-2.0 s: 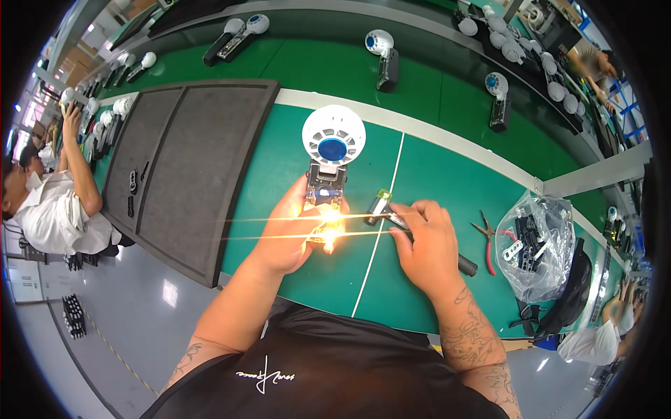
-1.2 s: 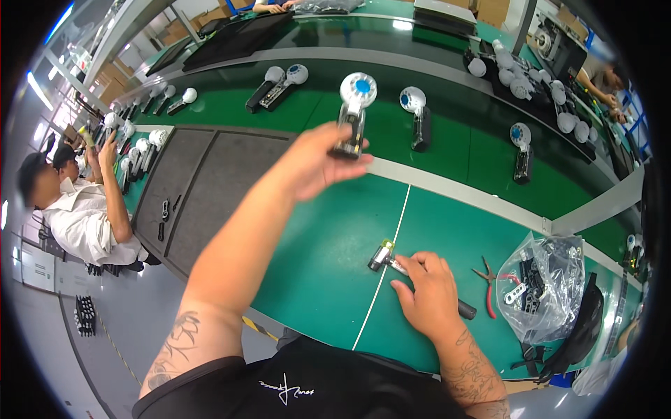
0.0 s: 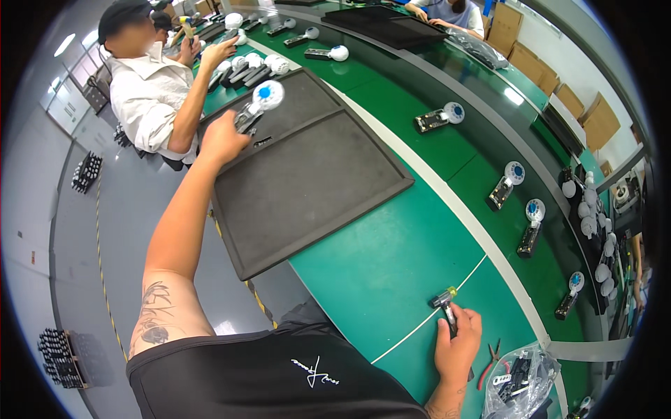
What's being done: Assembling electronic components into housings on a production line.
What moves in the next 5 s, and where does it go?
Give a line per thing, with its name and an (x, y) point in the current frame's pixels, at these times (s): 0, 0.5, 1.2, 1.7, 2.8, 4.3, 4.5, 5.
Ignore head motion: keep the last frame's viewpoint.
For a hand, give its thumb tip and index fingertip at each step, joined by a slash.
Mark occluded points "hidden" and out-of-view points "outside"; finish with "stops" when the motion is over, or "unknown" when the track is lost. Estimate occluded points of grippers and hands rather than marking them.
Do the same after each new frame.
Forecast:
mallet with yellow and black head: (452, 321) (450, 320) (437, 310) (425, 300) (415, 288) (404, 231) (352, 205) (382, 246)
handheld fan with white head: (258, 107) (256, 121) (280, 103) (266, 107) (408, 203) (315, 126) (315, 120) (312, 109)
left hand: (247, 140)/(238, 128) (253, 157)/(249, 138) (268, 130)/(266, 118) (248, 128)/(248, 118) (350, 244)/(376, 220) (329, 202)/(357, 167) (327, 200)/(354, 164) (323, 189)/(347, 155)
right hand: (443, 326)/(453, 308) (451, 325)/(461, 308) (421, 310)/(424, 293) (410, 299)/(413, 283) (372, 264)/(371, 244) (383, 253)/(397, 235) (361, 231)/(366, 201) (356, 221)/(358, 194)

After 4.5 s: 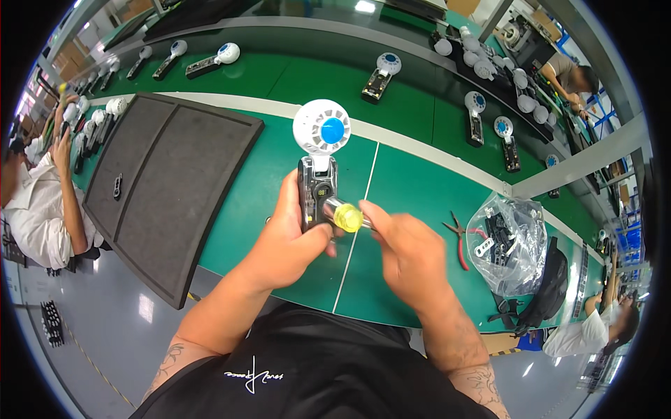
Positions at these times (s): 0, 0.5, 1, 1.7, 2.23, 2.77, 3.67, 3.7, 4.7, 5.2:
mallet with yellow and black head: (369, 225) (412, 241) (320, 191) (326, 210) (325, 192) (277, 183) (295, 212) (298, 211) (312, 191) (319, 187)
handheld fan with white head: (320, 168) (282, 140) (239, 133) (209, 128) (196, 117) (181, 114) (201, 111) (200, 108) (171, 113) (188, 122)
left hand: (324, 231)/(322, 172) (309, 221)/(305, 165) (292, 210)/(293, 158) (275, 207)/(278, 154) (258, 214)/(268, 147) (250, 205)/(259, 148) (257, 202)/(271, 161) (257, 203)/(271, 160) (244, 174)/(257, 149) (251, 178)/(264, 150)
right hand: (392, 244)/(389, 215) (363, 230)/(349, 203) (338, 220)/(329, 183) (325, 211)/(307, 180) (319, 227)/(313, 187) (312, 213)/(301, 179) (305, 208)/(283, 171) (304, 207)/(284, 171) (336, 206)/(331, 189) (334, 203)/(333, 183)

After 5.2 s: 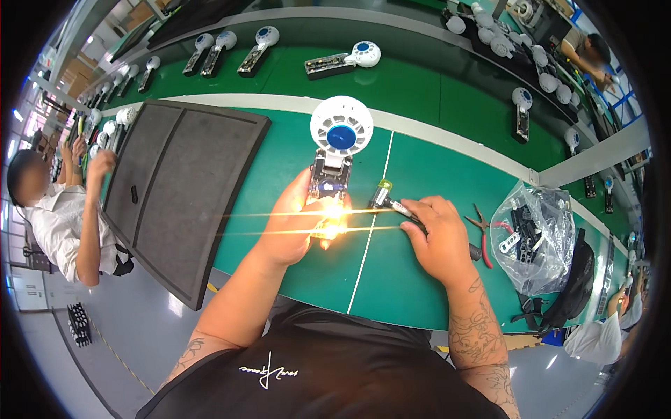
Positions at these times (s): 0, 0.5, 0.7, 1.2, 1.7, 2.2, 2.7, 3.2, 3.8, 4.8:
mallet with yellow and black head: (414, 218) (425, 214) (430, 217) (428, 231) (449, 247) (449, 247) (449, 247) (449, 247) (449, 247) (436, 297)
handheld fan with white head: (334, 163) (336, 159) (358, 163) (556, 137) stops
handheld fan with white head: (344, 60) (344, 60) (344, 60) (381, 63) (212, 77) (331, 172) (354, 187) (347, 168) (366, 186) (318, 170)
small black plastic insert: (283, 215) (283, 215) (283, 215) (283, 215) (287, 217) (362, 207) (357, 233) (369, 220) (363, 207) hidden
left hand: (328, 205)/(339, 170) (340, 204)/(347, 173) (360, 202)/(363, 168) (356, 79)/(356, 62) (243, 142)/(247, 100) (340, 223)/(336, 188) (352, 229)/(354, 197) (342, 240)/(352, 181) (348, 247)/(356, 181) (326, 237)/(333, 177)
right hand: (409, 225)/(407, 203) (410, 228)/(408, 204) (409, 227)/(407, 203) (407, 225)/(406, 201) (307, 214)/(294, 199) (364, 229)/(364, 214) (362, 246)/(360, 222) (375, 235)/(378, 203) (368, 229)/(371, 202) (402, 250)/(392, 223)

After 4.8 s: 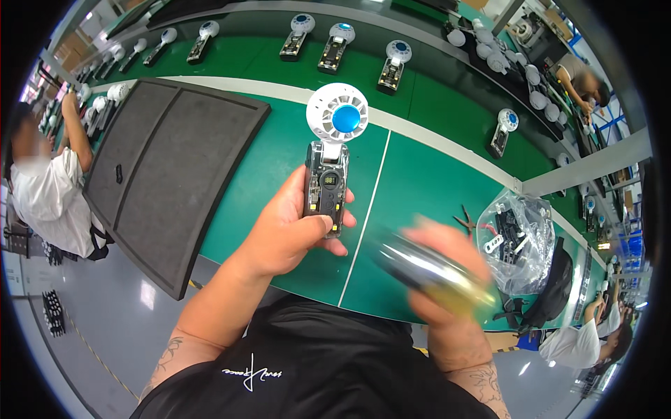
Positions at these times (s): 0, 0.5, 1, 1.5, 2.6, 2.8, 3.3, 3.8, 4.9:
mallet with yellow and black head: (435, 274) (374, 220) (393, 212) (391, 221) (412, 222) stops
handheld fan with white head: (331, 155) (322, 158) (312, 167) (319, 161) (394, 151) (411, 173) (505, 91) (518, 71) hidden
handheld fan with white head: (335, 47) (335, 47) (335, 47) (335, 47) (335, 47) (335, 47) (335, 47) (335, 47) (380, 25)
left hand: (327, 222)/(337, 168) (320, 216)/(327, 165) (313, 194)/(323, 167) (320, 186)/(335, 165) (384, 171)/(392, 156) (386, 195)/(399, 180) (347, 149)/(356, 136) (323, 147)/(332, 140) (316, 143)/(323, 133)
right hand: (399, 238)/(394, 210) (376, 229)/(370, 194) (397, 229)/(390, 202) (393, 228)/(389, 211) (418, 196)/(431, 164) (426, 177)/(437, 141) (520, 95)/(508, 101) (520, 72)/(515, 77) (369, 54)/(391, 62)

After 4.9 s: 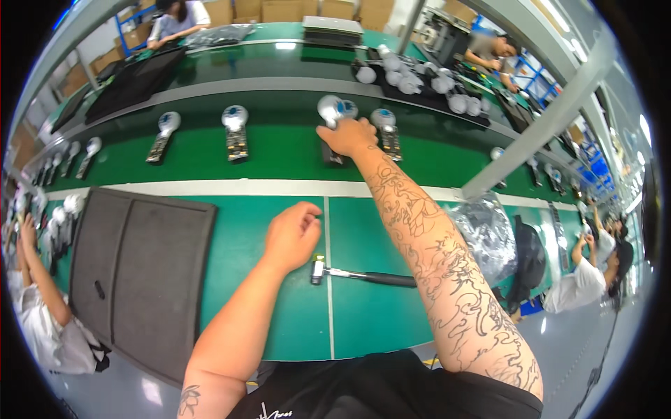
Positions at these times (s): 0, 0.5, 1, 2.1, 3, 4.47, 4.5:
handheld fan with white head: (331, 117) (358, 178) (380, 208) (377, 219) stops
handheld fan with white head: (345, 124) (375, 168) (405, 199) (398, 207) stops
handheld fan with white head: (235, 132) (241, 129) (352, 216) stops
handheld fan with white head: (164, 136) (164, 136) (164, 136) (164, 136) (164, 136) (299, 246) (303, 247)
small black plastic insert: (100, 289) (100, 289) (100, 289) (100, 289) (282, 314) (335, 284) (333, 284)
left hand: (314, 226)/(316, 217) (259, 157)/(253, 137) (355, 249)/(353, 217) (247, 261)/(240, 237) (255, 313)/(271, 295) (319, 301)/(303, 248) (322, 302)/(306, 249)
right hand: (328, 132)/(346, 131) (358, 195)/(373, 194) (377, 234)/(392, 220) unknown

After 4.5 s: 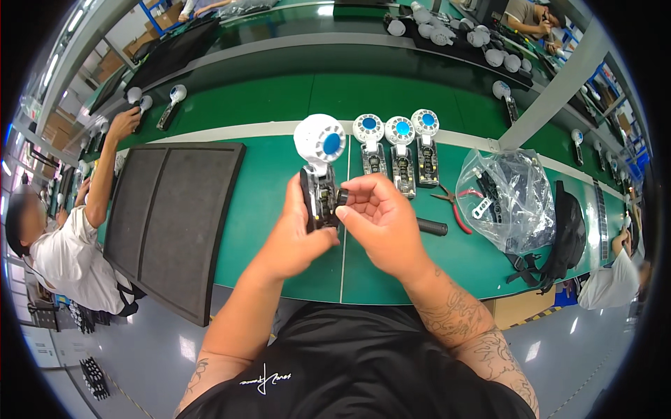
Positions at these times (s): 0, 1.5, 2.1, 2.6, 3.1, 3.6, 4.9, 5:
mallet with yellow and black head: (427, 225) (498, 258) (458, 260) (377, 205) (375, 236) stops
handheld fan with white head: (320, 172) (304, 165) (311, 169) (308, 181) (317, 158) (328, 139) (342, 37) (342, 37)
left hand: (332, 227)/(321, 173) (318, 229)/(305, 168) (318, 235)/(306, 168) (314, 207)/(313, 178) (318, 176)/(327, 160) (327, 162)/(337, 143) (300, 54)/(308, 32) (277, 70)/(287, 35)
right hand: (344, 217)/(345, 189) (372, 233)/(356, 197) (381, 238)/(372, 201) (376, 214)/(363, 189) (369, 240)/(359, 228) stops

